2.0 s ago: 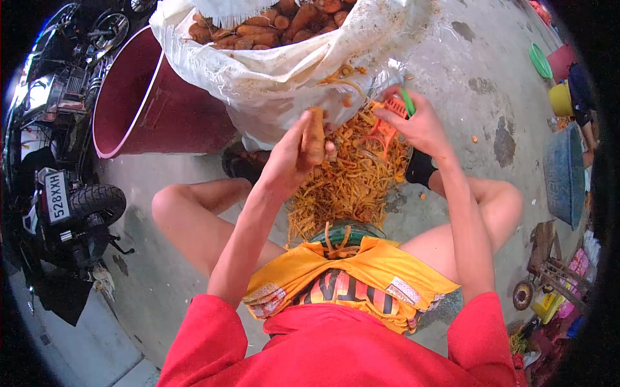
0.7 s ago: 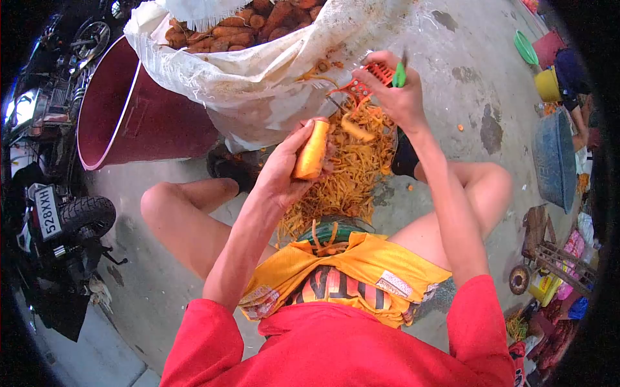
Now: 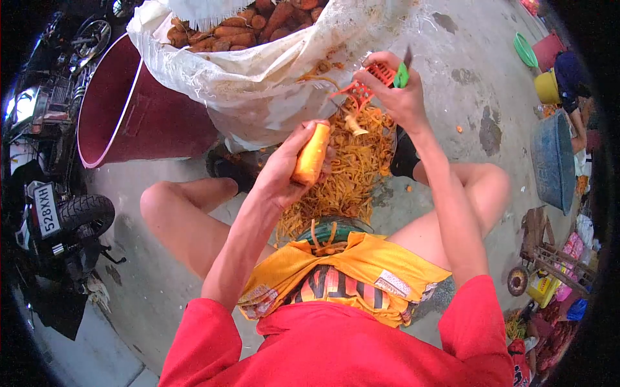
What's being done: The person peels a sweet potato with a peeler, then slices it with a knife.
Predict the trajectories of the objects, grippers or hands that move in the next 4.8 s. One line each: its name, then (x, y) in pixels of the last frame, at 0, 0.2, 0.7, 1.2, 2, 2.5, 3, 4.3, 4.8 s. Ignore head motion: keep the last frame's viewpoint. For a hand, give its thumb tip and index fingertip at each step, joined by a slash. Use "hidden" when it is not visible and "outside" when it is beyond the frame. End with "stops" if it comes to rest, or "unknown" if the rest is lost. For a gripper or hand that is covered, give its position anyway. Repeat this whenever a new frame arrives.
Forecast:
medium orange carrot: (312, 154) (311, 161) (311, 155) (305, 155) (303, 153) (307, 158) (310, 152) (305, 139) (309, 138)
orange plastic peeler: (365, 87) (335, 133) (367, 85) (324, 149) (326, 150) (332, 128) (363, 88) (330, 123) (334, 122)
green-handled knife: (403, 73) (369, 120) (404, 76) (365, 143) (367, 142) (370, 115) (402, 78) (365, 105) (371, 101)
left hand: (306, 123)/(323, 129) (310, 122)/(322, 126) (307, 124)/(324, 126) (304, 118)/(325, 121) (302, 117)/(326, 121) (300, 122)/(318, 122) (304, 122)/(322, 123) (295, 111)/(319, 111) (299, 111)/(321, 111)
right hand: (359, 74)/(365, 69) (322, 131)/(330, 118) (354, 81)/(365, 66) (319, 145)/(324, 126) (316, 149)/(323, 126) (322, 120)/(330, 108) (353, 79)/(364, 68) (322, 119)/(330, 100) (324, 119)/(330, 99)

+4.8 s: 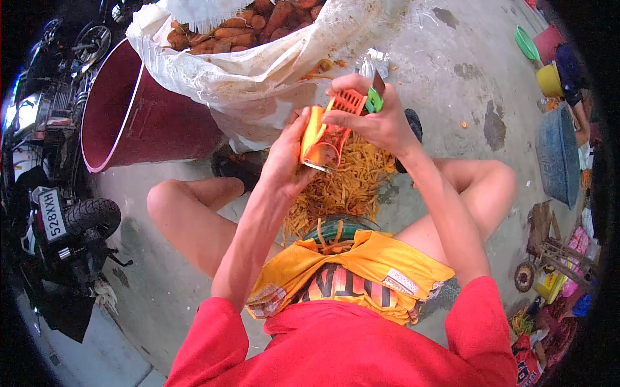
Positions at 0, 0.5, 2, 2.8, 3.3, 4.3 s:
medium orange carrot: (313, 136) (315, 143) (321, 154) (317, 131) (313, 133) (115, 128)
orange plastic peeler: (338, 120) (357, 87) (363, 100) (350, 159) (357, 166) (380, 161)
green-handled knife: (374, 98) (394, 71) (406, 85) (336, 133) (336, 130) (363, 132)
left hand: (302, 110)/(324, 109) (306, 115)/(323, 112) (317, 121)/(338, 129) (341, 146)/(331, 137) (333, 143)/(325, 141) (104, 137)/(129, 123)
right hand: (327, 117)/(333, 97) (344, 83)/(355, 68) (349, 92)/(360, 73) (353, 145)/(351, 132) (355, 138)/(352, 132) (367, 145)/(375, 136)

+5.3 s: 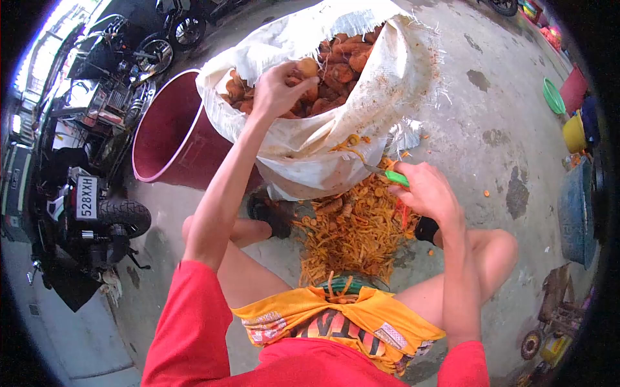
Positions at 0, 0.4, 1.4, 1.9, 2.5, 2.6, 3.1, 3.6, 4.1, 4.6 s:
long orange carrot: (304, 72) (288, 139) (341, 200) (343, 206) (338, 208) (336, 208) (334, 210) (338, 214) (334, 209) (332, 205)
orange plastic peeler: (403, 208) (376, 200) (368, 192) (365, 196) (372, 181) (344, 208) (396, 151) (391, 157) (384, 157) (345, 209)
green-handled knife: (391, 175) (385, 172) (407, 182) (398, 189) (409, 171) (380, 206) (428, 146) (422, 150) (416, 153) (380, 207)
left hand: (315, 81)/(304, 68) (291, 140)/(282, 129) (339, 174)/(355, 172) (345, 180)/(357, 177) (339, 180)/(350, 178) (339, 176)/(350, 174) (335, 180)/(347, 180) (341, 183)/(350, 185) (333, 180)/(342, 181) (335, 174)/(346, 175)
right hand: (397, 188)/(402, 176) (370, 183)/(380, 174) (359, 186)/(372, 168) (369, 173)/(375, 164) (363, 176)/(369, 164) (350, 191)/(357, 176) (387, 145)/(394, 142) (383, 149)/(390, 148) (374, 156)/(381, 148) (352, 179)/(362, 169)

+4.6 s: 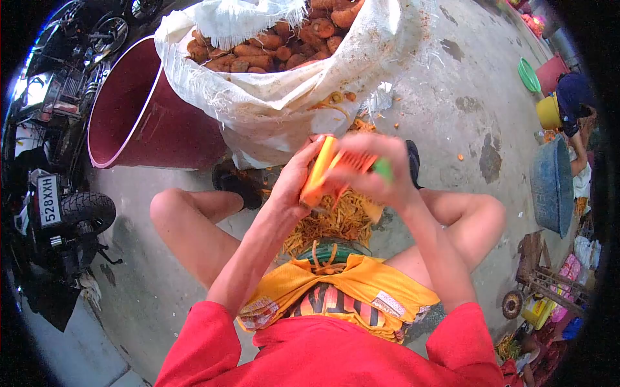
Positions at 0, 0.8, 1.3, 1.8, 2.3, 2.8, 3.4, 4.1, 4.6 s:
long orange carrot: (320, 169) (323, 180) (324, 177) (319, 178) (317, 176) (319, 181) (320, 180) (307, 159) (311, 174)
orange plastic peeler: (342, 172) (363, 135) (372, 136) (349, 157) (364, 136) (344, 165) (354, 156) (380, 153) (346, 192)
green-handled knife: (383, 168) (399, 129) (412, 127) (389, 138) (406, 122) (381, 150) (398, 139) (392, 135) (334, 169)
left hand: (322, 133)/(333, 134) (322, 143)/(333, 148) (322, 144)/(335, 145) (318, 140)/(335, 147) (318, 143)/(332, 146) (320, 144)/(334, 147) (318, 142)/(334, 145) (297, 161)/(299, 148) (328, 183)/(318, 177)
right hand: (349, 138)/(360, 126) (357, 128)/(361, 113) (364, 125)/(370, 118) (350, 130)/(358, 119) (354, 118)/(364, 105) (333, 162)/(339, 144) (343, 149)/(349, 130) (370, 147)/(377, 132) (344, 178)/(338, 164)

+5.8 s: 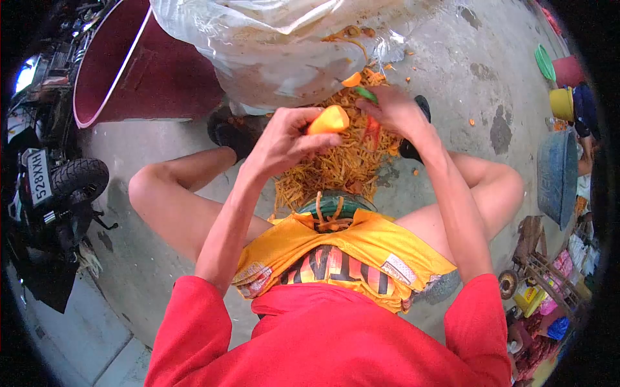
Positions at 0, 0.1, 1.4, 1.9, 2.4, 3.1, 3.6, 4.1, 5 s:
short thick carrot: hidden hidden outside (298, 50) (333, 87) (319, 104) (339, 129) (341, 131) (336, 122)
orange plastic peeler: (372, 127) (378, 124) (417, 111) (368, 114) (356, 133) (396, 104) (370, 111) (384, 79) (370, 101)
green-handled knife: (362, 92) (372, 89) (414, 68) (375, 83) (355, 97) (405, 75) (414, 79) (418, 61) (416, 77)
left hand: (340, 139)/(331, 133) (328, 132)/(321, 130) outside (304, 73)/(287, 44) (335, 107)/(320, 80) (318, 133)/(310, 88) (347, 165)/(342, 108) (342, 167)/(342, 108) (344, 161)/(333, 101)
right hand: (360, 104)/(368, 100) (369, 102)/(381, 97) (414, 85)/(424, 77) (359, 100)/(371, 88) (358, 111)/(356, 95) (388, 90)/(400, 89) (355, 102)/(366, 77) (372, 68)/(376, 60) (363, 81)/(371, 67)

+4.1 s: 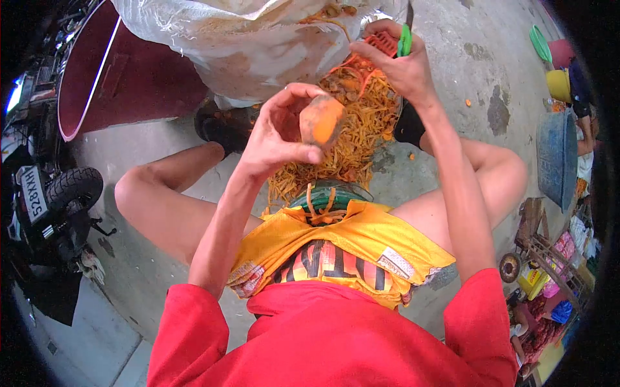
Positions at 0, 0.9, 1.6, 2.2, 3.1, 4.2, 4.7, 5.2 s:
short thick carrot: (322, 121) (315, 112) (316, 126) (315, 128) (314, 124) (318, 133) (316, 128) (318, 118)
orange plastic peeler: (368, 60) (352, 85) (364, 57) (365, 54) (374, 46) (374, 46) (363, 59) (357, 82)
green-handled knife: (406, 38) (404, 55) (415, 33) (417, 30) (425, 24) (429, 24) (425, 32) (426, 49)
left hand: (324, 161)/(322, 95) (326, 154)/(312, 89) (319, 167)/(315, 96) (312, 170)/(318, 96) (316, 171)/(311, 92) (317, 181)/(317, 97) (311, 172)/(312, 92) (318, 164)/(314, 84)
right hand: (353, 48)/(358, 39) (343, 63)/(351, 47) (351, 44)/(360, 28) (351, 48)/(357, 30) (354, 30)/(363, 10) (360, 34)/(368, 23) (349, 42)/(355, 26) (349, 43)/(358, 27)

